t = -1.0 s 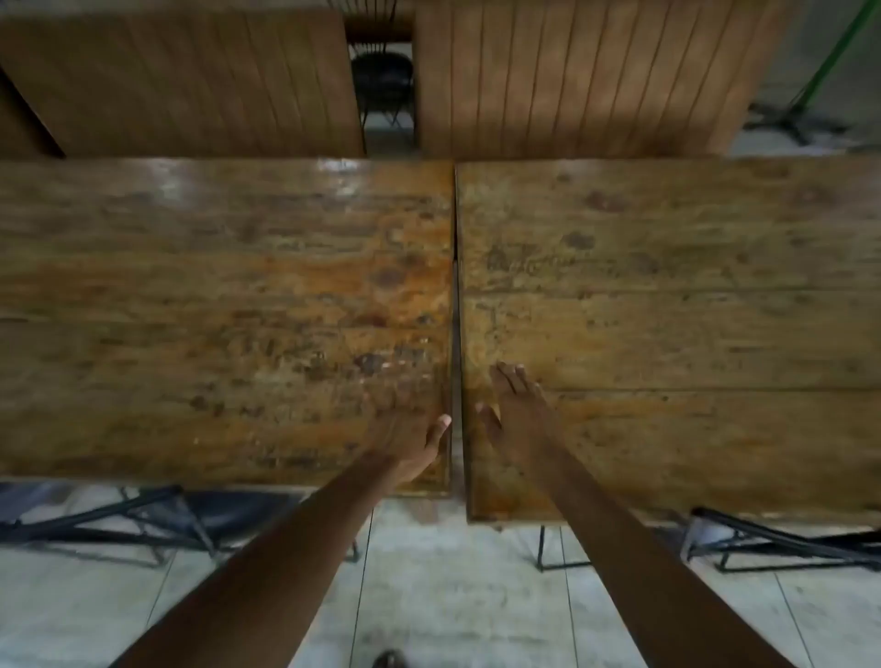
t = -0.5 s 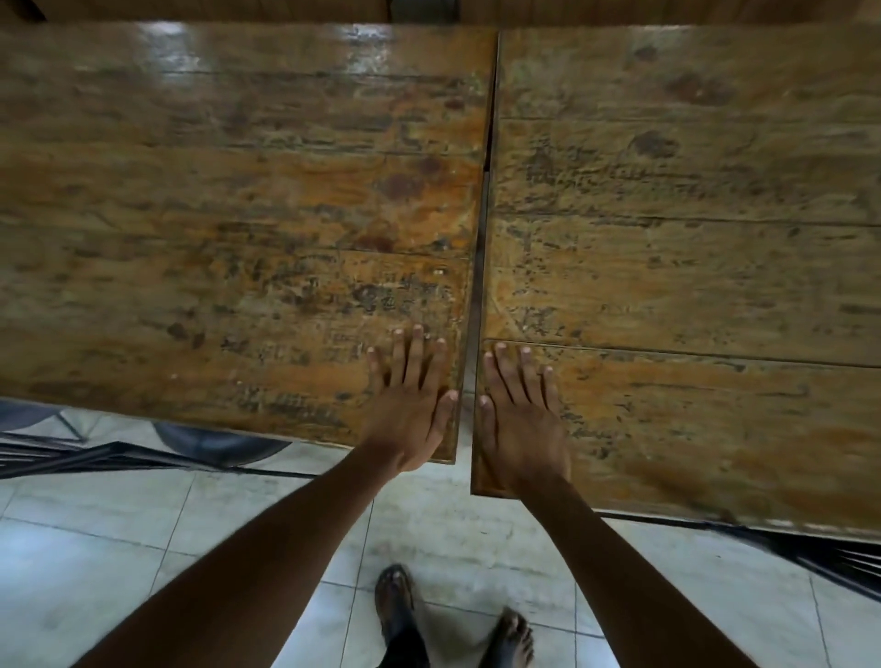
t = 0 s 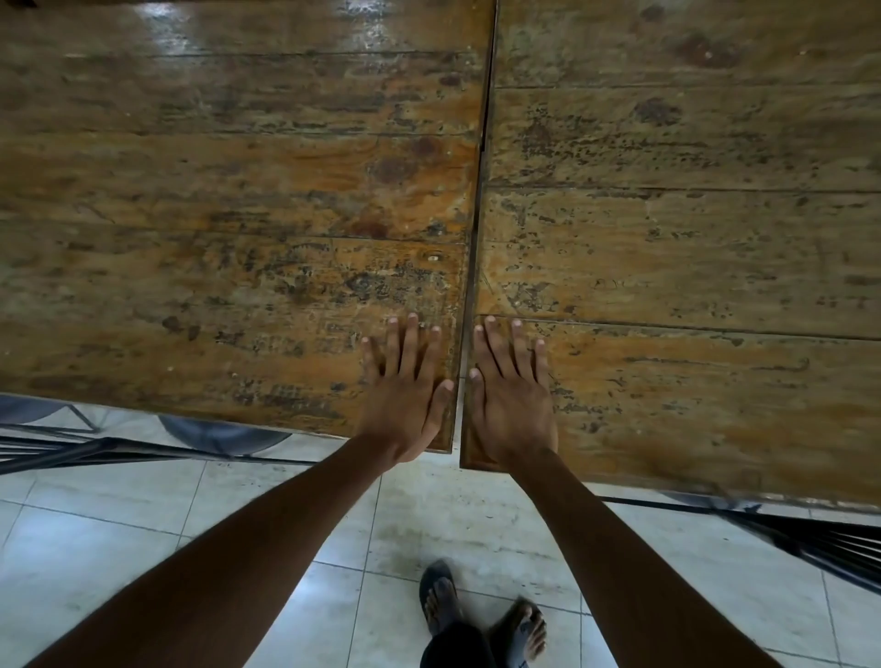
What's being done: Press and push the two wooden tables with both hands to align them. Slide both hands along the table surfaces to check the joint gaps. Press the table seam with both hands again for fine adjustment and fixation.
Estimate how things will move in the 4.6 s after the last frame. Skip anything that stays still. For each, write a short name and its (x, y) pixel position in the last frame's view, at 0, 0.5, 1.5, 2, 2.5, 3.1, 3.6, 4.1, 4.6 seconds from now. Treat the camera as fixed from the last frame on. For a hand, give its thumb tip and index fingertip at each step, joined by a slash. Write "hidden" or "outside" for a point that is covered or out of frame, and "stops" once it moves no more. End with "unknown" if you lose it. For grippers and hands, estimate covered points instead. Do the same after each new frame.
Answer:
left hand: (447, 377)/(433, 329) (448, 377)/(434, 330) outside outside outside outside outside outside outside
right hand: (478, 370)/(487, 327) (470, 355)/(479, 315) outside outside outside outside outside outside outside

